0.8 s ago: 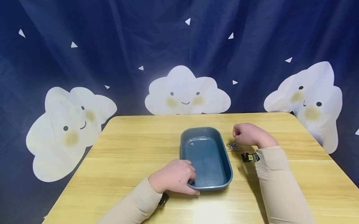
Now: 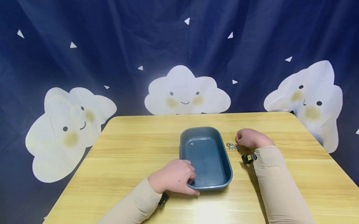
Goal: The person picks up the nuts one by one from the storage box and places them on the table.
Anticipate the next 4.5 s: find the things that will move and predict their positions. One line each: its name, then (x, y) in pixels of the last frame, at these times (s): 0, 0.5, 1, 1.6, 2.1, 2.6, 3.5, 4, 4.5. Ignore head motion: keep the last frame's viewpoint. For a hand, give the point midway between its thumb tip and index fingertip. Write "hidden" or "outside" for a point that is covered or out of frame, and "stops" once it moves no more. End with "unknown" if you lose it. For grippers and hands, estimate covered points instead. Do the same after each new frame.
right hand: (241, 142) (237, 139) (228, 135) (213, 138) (201, 143) (191, 148) (187, 153) (189, 153) (194, 155)

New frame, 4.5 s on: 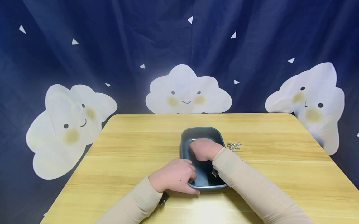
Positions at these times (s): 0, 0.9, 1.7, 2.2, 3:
small silver hex nut: hidden hidden (231, 141) (240, 145) (239, 145)
right hand: (194, 155) (200, 148) (233, 140) (243, 145) (243, 147)

